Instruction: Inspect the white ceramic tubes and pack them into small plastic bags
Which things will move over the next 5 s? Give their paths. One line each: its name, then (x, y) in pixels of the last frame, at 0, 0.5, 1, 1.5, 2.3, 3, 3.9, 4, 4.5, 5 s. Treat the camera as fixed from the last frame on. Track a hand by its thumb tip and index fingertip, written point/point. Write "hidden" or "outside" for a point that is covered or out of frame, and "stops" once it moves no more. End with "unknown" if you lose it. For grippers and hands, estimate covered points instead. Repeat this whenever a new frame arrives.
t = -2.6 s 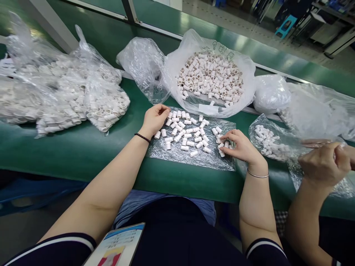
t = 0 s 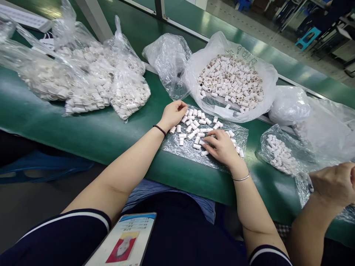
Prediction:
left hand: (186, 108)/(187, 109) (186, 108)/(187, 110) (186, 108)/(187, 109) (186, 108)/(188, 110) (177, 97)/(180, 96) (177, 97)/(180, 97) (179, 98)/(182, 99) stops
right hand: (204, 144)/(203, 141) (200, 149)/(199, 144) (196, 150)/(195, 143) (196, 148)/(198, 144) (208, 138)/(206, 133) (210, 123)/(208, 120) (203, 129)/(203, 130) (204, 128)/(204, 129) (203, 116)/(201, 117) (198, 127)/(197, 125)

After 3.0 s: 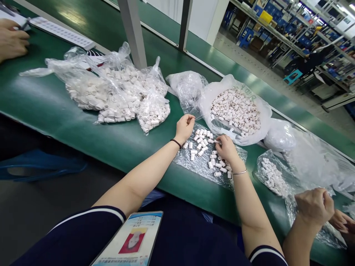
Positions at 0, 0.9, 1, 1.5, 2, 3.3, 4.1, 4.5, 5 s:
loose batch of white ceramic tubes: (207, 147) (204, 148) (204, 148) (204, 148) (202, 148) (217, 151) (221, 151) (225, 155) (218, 152)
right hand: (217, 143)/(215, 141) (211, 148)/(212, 149) (212, 147)/(212, 148) (212, 137)/(210, 137) (207, 146)/(207, 144) (188, 154)/(187, 146) (198, 150)/(199, 141) (188, 146)/(192, 134) (217, 122)/(216, 117)

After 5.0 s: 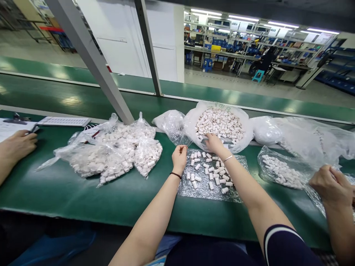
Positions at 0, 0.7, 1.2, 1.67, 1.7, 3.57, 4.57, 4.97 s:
handful of white ceramic tubes: hidden hidden hidden hidden hidden (210, 136) (211, 147) (212, 164)
left hand: (185, 147)/(187, 148) (185, 147)/(187, 148) (185, 147)/(187, 148) (186, 147)/(187, 148) (186, 147)/(187, 148) (186, 146)/(187, 148) (194, 150)/(196, 148) (215, 165)/(213, 168)
right hand: (206, 140)/(204, 136) (219, 133)/(220, 133) (216, 131)/(217, 133) (224, 125)/(222, 128) (221, 126)/(221, 128) (206, 140)/(208, 137) (209, 148)/(208, 145) (212, 168)/(207, 161)

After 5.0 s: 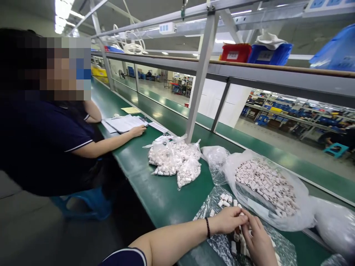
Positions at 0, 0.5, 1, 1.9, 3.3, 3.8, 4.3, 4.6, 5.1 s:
handful of white ceramic tubes: (242, 215) (245, 222) (248, 231) (234, 224) (235, 223) (235, 228) (233, 228) (229, 218) (227, 206)
left hand: (246, 218)/(242, 221) (258, 227)/(254, 222) (243, 217)/(254, 215) (237, 211)/(252, 213) (238, 214)/(255, 223) (241, 218)/(257, 222) (238, 218)/(251, 218) (232, 209)/(246, 208) (225, 195)/(231, 191)
right hand: (241, 220)/(238, 209) (251, 223)/(247, 223) (246, 224)/(240, 224) (230, 228)/(231, 207) (234, 221)/(241, 203) (226, 226)/(236, 203) (227, 227)/(233, 206) (227, 230)/(230, 210) (228, 232)/(228, 213)

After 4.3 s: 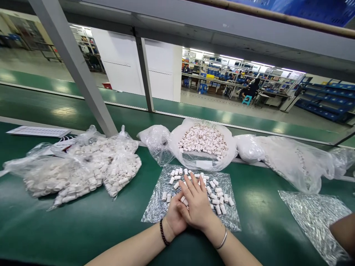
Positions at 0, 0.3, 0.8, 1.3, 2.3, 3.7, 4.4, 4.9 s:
handful of white ceramic tubes: (184, 199) (178, 193) (177, 182) (176, 181) (169, 178) (171, 179) (170, 180) hidden
left hand: (188, 187)/(200, 180) (181, 182)/(194, 174) (172, 174)/(180, 165) (171, 173)/(181, 166) (160, 168)/(171, 159) (165, 166)/(175, 161) (170, 165)/(173, 164) (183, 179)/(185, 178)
right hand: (176, 205)/(179, 182) (175, 208)/(177, 186) (176, 210)/(175, 190) (174, 210)/(173, 192) (196, 183)/(199, 167) (179, 202)/(178, 195) (180, 201)/(178, 194) (183, 197)/(181, 192)

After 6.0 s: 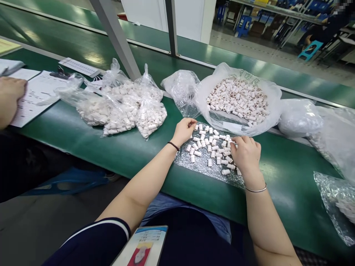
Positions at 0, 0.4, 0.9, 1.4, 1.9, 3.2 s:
loose batch of white ceramic tubes: (213, 148) (216, 150) (216, 149) (215, 147) (213, 146) (220, 149)
left hand: (195, 125)/(197, 124) (201, 123)/(203, 126) (200, 121)/(204, 128) (201, 121)/(204, 129) (202, 122)/(204, 129) (203, 125)/(203, 130)
right hand: (234, 141)/(233, 141) (241, 142)/(240, 142) (238, 156)/(238, 157) (234, 156)/(236, 157) (225, 165)/(231, 162) (253, 144)/(252, 143)

